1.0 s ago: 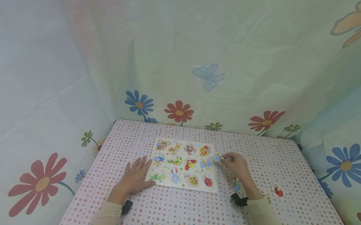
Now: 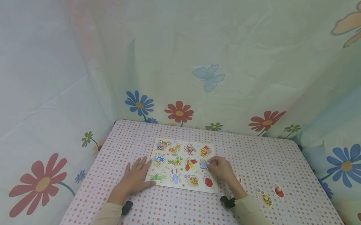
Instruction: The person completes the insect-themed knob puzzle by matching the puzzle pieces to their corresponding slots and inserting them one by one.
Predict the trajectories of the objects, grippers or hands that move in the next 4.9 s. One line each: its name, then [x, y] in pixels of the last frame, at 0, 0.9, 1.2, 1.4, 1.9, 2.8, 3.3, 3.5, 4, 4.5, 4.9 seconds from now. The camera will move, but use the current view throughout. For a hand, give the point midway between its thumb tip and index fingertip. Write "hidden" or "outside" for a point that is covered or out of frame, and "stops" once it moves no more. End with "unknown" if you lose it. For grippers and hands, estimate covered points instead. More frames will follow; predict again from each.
right hand: [216, 164] [215, 165] [215, 165] [218, 164] [226, 163] [241, 171] [247, 176] [249, 181] [247, 198] stops

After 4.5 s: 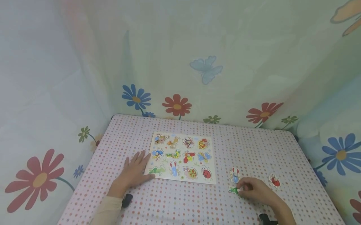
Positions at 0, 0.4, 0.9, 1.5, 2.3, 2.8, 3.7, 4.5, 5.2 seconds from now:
green grasshopper puzzle piece: [236, 191] [235, 190] [229, 185] [206, 172] [181, 166] [161, 167] [155, 171] stops
right hand: [245, 191] [244, 191] [239, 185] [216, 173] [190, 166] [171, 166] [163, 170] [166, 169] [184, 164]

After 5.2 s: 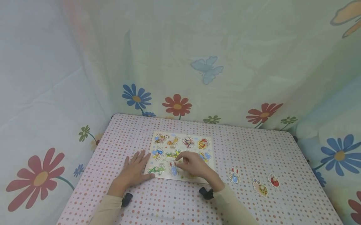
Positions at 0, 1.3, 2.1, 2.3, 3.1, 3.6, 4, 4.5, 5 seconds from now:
blue stag beetle puzzle piece: [234, 175] [234, 175] [234, 175] [234, 175] [218, 171] [201, 168] [190, 167] [176, 167] [174, 169]
right hand: [184, 163] [242, 168] [242, 171] [242, 171] [226, 166] [209, 164] [197, 164] [184, 164] [179, 165]

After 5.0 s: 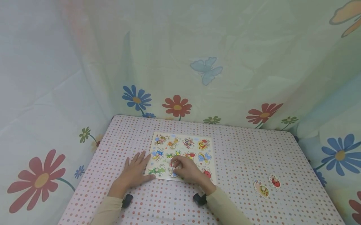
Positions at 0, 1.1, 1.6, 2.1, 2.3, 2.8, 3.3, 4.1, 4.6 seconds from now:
yellow snail puzzle piece: [262, 189] [262, 189] [262, 189] [262, 189] [262, 189] [262, 189] [262, 189] [260, 186] [253, 184]
right hand: [180, 166] [182, 165] [194, 162] [215, 163] [226, 165] [254, 172] [267, 177] [269, 183] [260, 180]

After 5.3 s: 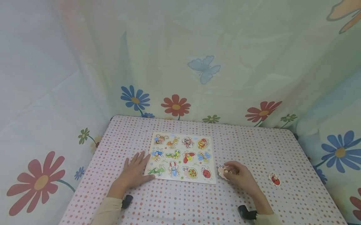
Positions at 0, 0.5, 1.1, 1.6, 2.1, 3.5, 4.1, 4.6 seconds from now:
yellow snail puzzle piece: [225, 173] [206, 169] [193, 169] [190, 172] stops
right hand: [232, 169] [213, 166] [200, 167] [196, 169] [196, 170] [221, 161] [258, 160] [280, 168]

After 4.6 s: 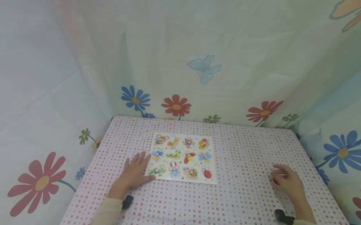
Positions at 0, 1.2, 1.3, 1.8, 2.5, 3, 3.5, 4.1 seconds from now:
red ladybug puzzle piece: [275, 181] [268, 178] [264, 177] [242, 172] [219, 171] [209, 171] [206, 172] hidden
right hand: [281, 168] [276, 173] [273, 172] [250, 168] [226, 167] [216, 168] [212, 169] unknown

